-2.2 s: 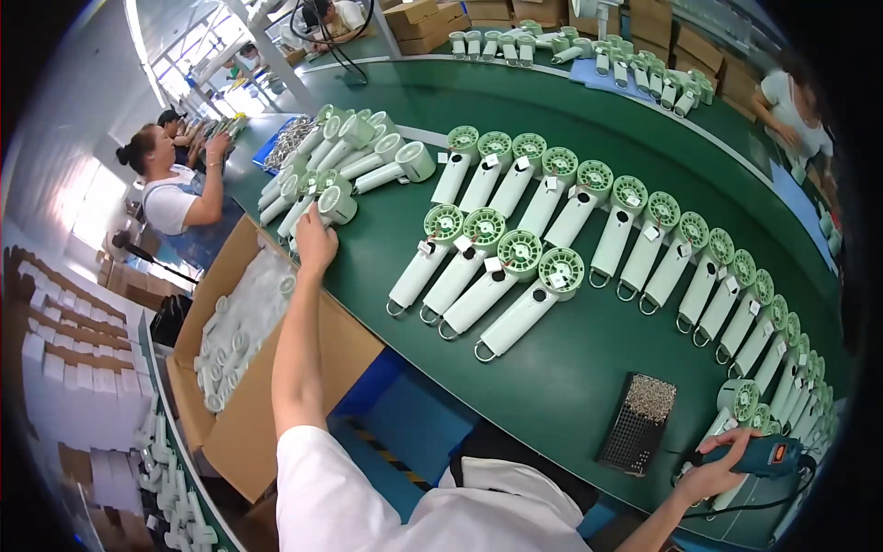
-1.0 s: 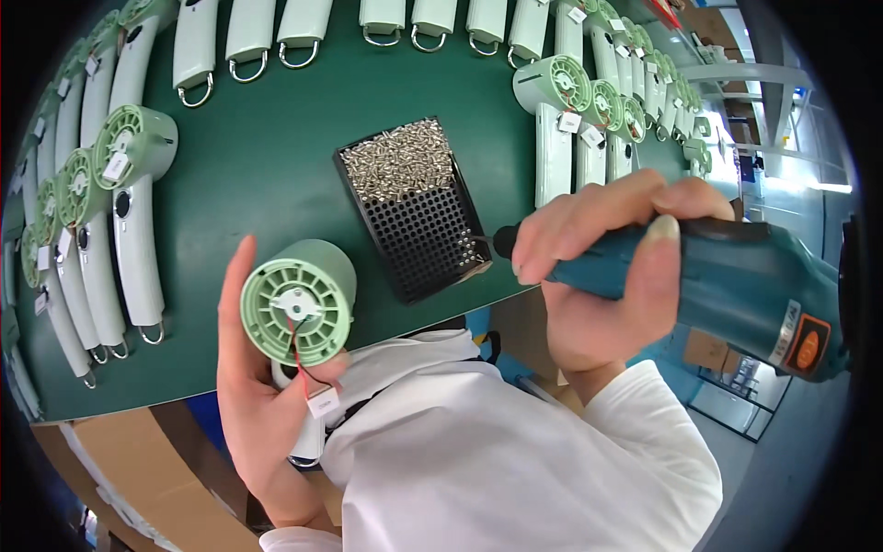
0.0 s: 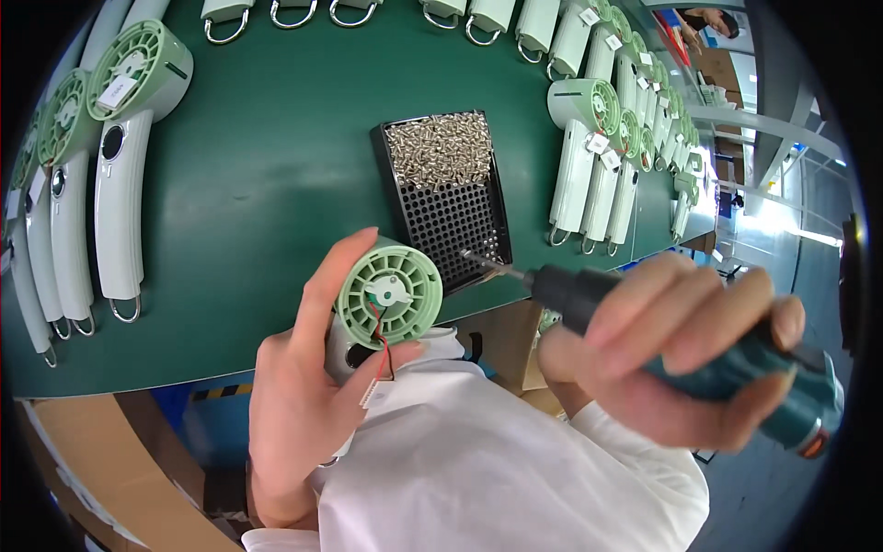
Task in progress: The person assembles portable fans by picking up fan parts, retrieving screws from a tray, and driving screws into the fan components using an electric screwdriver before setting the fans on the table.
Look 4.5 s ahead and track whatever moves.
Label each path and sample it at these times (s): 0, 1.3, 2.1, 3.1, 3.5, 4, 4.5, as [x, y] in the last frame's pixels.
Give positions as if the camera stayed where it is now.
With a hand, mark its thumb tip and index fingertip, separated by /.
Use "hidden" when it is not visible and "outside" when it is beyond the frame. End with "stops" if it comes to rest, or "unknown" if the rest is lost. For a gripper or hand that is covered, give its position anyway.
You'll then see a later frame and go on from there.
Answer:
teal electric screwdriver: [690, 352] [637, 375] [677, 295] [571, 491] [520, 513] [518, 516] [461, 519]
right hand: [775, 408]/[792, 313] [720, 480]/[778, 334] [694, 269]/[678, 223] outside unknown

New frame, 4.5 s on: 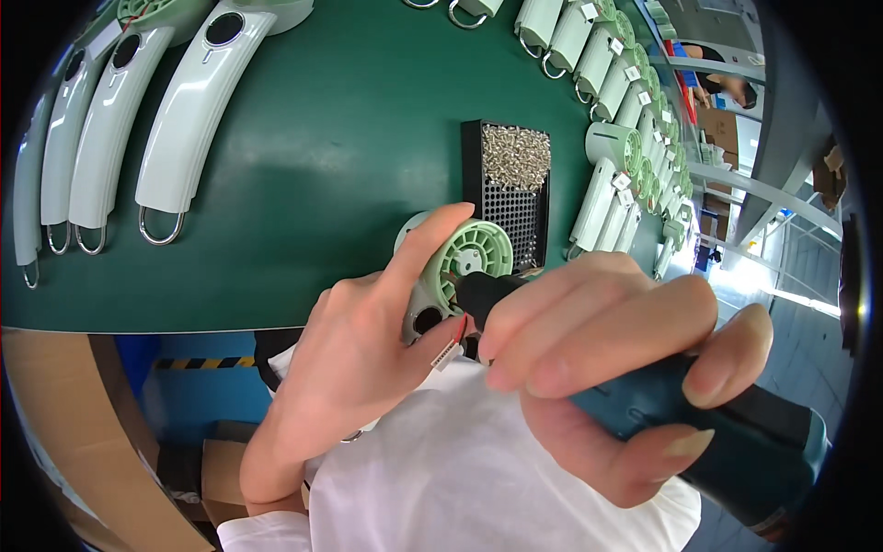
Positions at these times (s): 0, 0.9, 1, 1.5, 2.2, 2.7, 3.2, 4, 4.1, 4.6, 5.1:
teal electric screwdriver: [648, 397] [700, 337] [693, 324] [686, 317] [693, 344] [687, 372] [666, 394] [703, 330] [700, 318] [693, 302] [694, 304]
mint green handheld fan: [441, 304] [424, 298] [426, 297] [426, 295] [426, 299] [429, 298] [431, 302] [399, 265] [382, 237] [345, 178] [379, 145]
left hand: [457, 334]/[454, 208] [465, 317]/[432, 199] [466, 316]/[430, 200] [464, 314]/[422, 196] [452, 315]/[438, 195] [456, 316]/[444, 194] [434, 319]/[446, 196] [415, 273]/[382, 165] [398, 239]/[362, 140] [363, 232]/[314, 173] [390, 186]/[388, 161]
right hand: [673, 473]/[725, 347] [721, 332]/[724, 287] [714, 312]/[711, 273] [692, 296]/[686, 267] [738, 365]/[745, 317] [729, 441]/[745, 353] [668, 468]/[704, 376] [735, 345]/[742, 293] [722, 308]/[723, 267] [696, 278]/[694, 249] [699, 281]/[690, 252]

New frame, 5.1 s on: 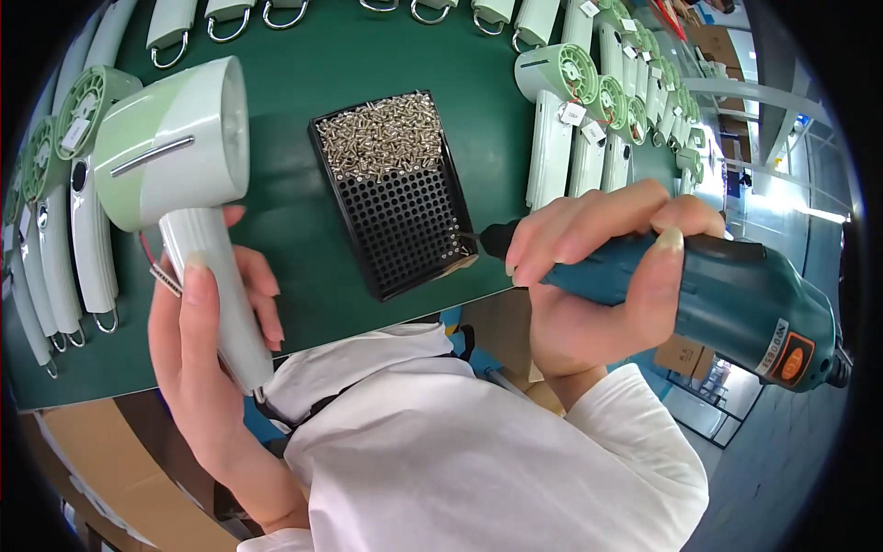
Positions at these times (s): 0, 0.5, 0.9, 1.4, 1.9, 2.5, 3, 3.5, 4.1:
teal electric screwdriver: [676, 287] [678, 291] [676, 316] [547, 471] [471, 491] [658, 398] [657, 197] [653, 188] [654, 175]
mint green handheld fan: [193, 214] [227, 179] [200, 192] [196, 203] [201, 197] [189, 208] hidden hidden hidden
left hand: [191, 257]/[231, 211] [263, 220]/[286, 180] [225, 209]/[273, 174] [233, 207]/[283, 172] [233, 205]/[285, 174] [248, 210]/[293, 178] [159, 288]/[98, 229] unknown
right hand: [681, 245]/[659, 195] [674, 253]/[654, 206] [745, 324]/[737, 250] outside/[725, 481] outside/[583, 471] [733, 431]/[734, 364] [636, 142]/[633, 134] [626, 141]/[620, 132] [627, 133]/[620, 119]

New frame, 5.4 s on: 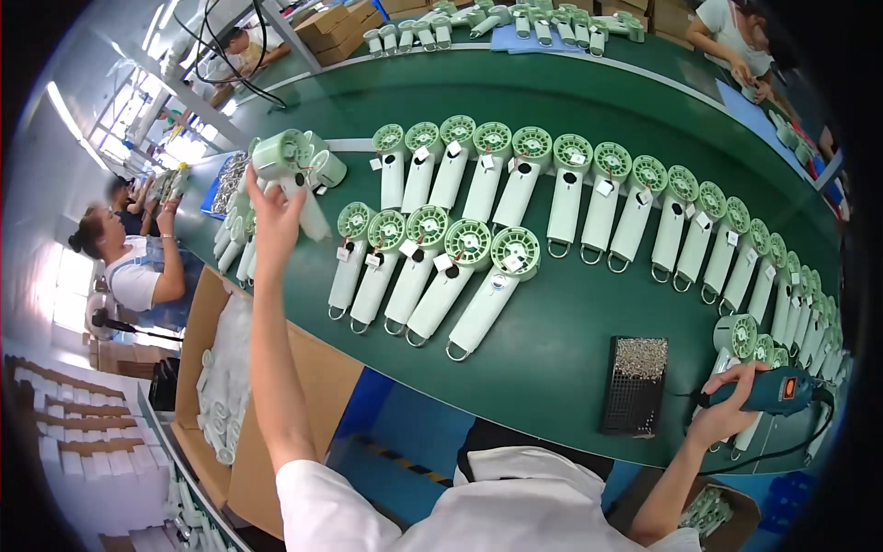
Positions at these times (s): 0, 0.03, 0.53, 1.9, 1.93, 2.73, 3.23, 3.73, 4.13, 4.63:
teal electric screwdriver: [763, 392] [763, 388] [763, 416] [690, 443] [684, 443] [647, 423] [621, 406] [624, 406] [647, 427] [721, 438]
mint green handheld fan: [292, 179] [292, 185] [423, 348] [557, 419] [557, 419] [556, 416] [557, 419] [555, 417] [556, 420] [562, 424]
left hand: [300, 190]/[255, 163] [299, 196]/[255, 171] [453, 363]/[402, 285] [568, 443]/[570, 381] [569, 442]/[571, 381] [569, 444]/[577, 384] [566, 446]/[576, 388] [570, 443]/[576, 384] [568, 440]/[574, 379] [552, 434]/[562, 372]
right hand: [749, 366]/[753, 353] [749, 364]/[754, 351] [770, 384]/[774, 367] [726, 466]/[728, 412] [721, 465]/[723, 410] [663, 457]/[671, 386] [633, 437]/[635, 370] [638, 429]/[644, 370] [665, 468]/[677, 397] [740, 431]/[740, 395]

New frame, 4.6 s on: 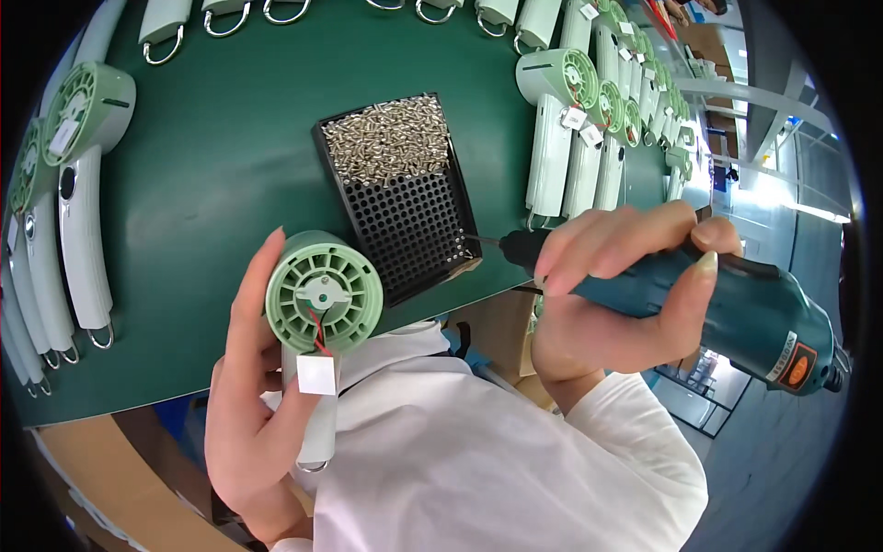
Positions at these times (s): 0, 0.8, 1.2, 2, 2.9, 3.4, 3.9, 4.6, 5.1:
teal electric screwdriver: [683, 297] [673, 295] [629, 455] [591, 490] [648, 446] [656, 443] [678, 414] [641, 469] [500, 512]
mint green handheld fan: [320, 339] [322, 341] [322, 340] [317, 328] [233, 239] [233, 239] [233, 239] [284, 321] [286, 321]
left hand: [318, 361]/[269, 242] [310, 342]/[276, 240] [316, 338]/[282, 238] [311, 320]/[282, 230] [339, 324]/[342, 292] [369, 343]/[371, 313] [271, 295]/[159, 212] [293, 327]/[232, 228] [305, 325]/[236, 218]
right hand: [718, 283]/[706, 211] [704, 271]/[691, 207] [709, 546]/[749, 465] outside [728, 524]/[765, 444] [734, 519]/[766, 445] [763, 479]/[800, 401] outside/[785, 485] unknown

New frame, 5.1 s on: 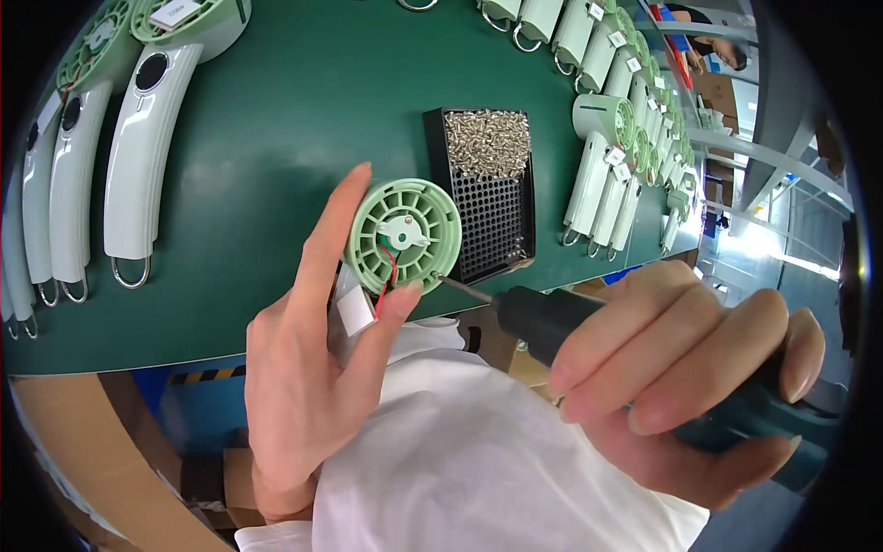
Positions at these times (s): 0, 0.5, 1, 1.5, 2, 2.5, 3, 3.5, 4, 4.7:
teal electric screwdriver: [669, 379] [642, 387] [659, 389] [699, 321] [693, 301] [701, 334] [685, 409] [637, 422] [618, 416] [714, 318]
mint green handheld fan: [379, 284] [381, 286] [381, 288] [392, 302] [391, 303] [405, 308] [413, 305] [411, 292] [409, 291] [387, 291]
left hand: [389, 293]/[344, 172] [387, 299]/[351, 176] [387, 297]/[351, 174] [403, 324]/[355, 211] [404, 314]/[366, 204] [410, 324]/[377, 217] [388, 328]/[390, 217] [395, 322]/[370, 215] [408, 321]/[354, 233] [398, 319]/[343, 274]
right hand: [744, 501]/[781, 377] [689, 507]/[729, 356] [666, 473]/[734, 342] [736, 330]/[739, 277] [702, 280]/[695, 244] [756, 368]/[764, 310] [748, 514]/[809, 405] [737, 516]/[815, 312] [704, 489]/[734, 355] [760, 336]/[769, 282]

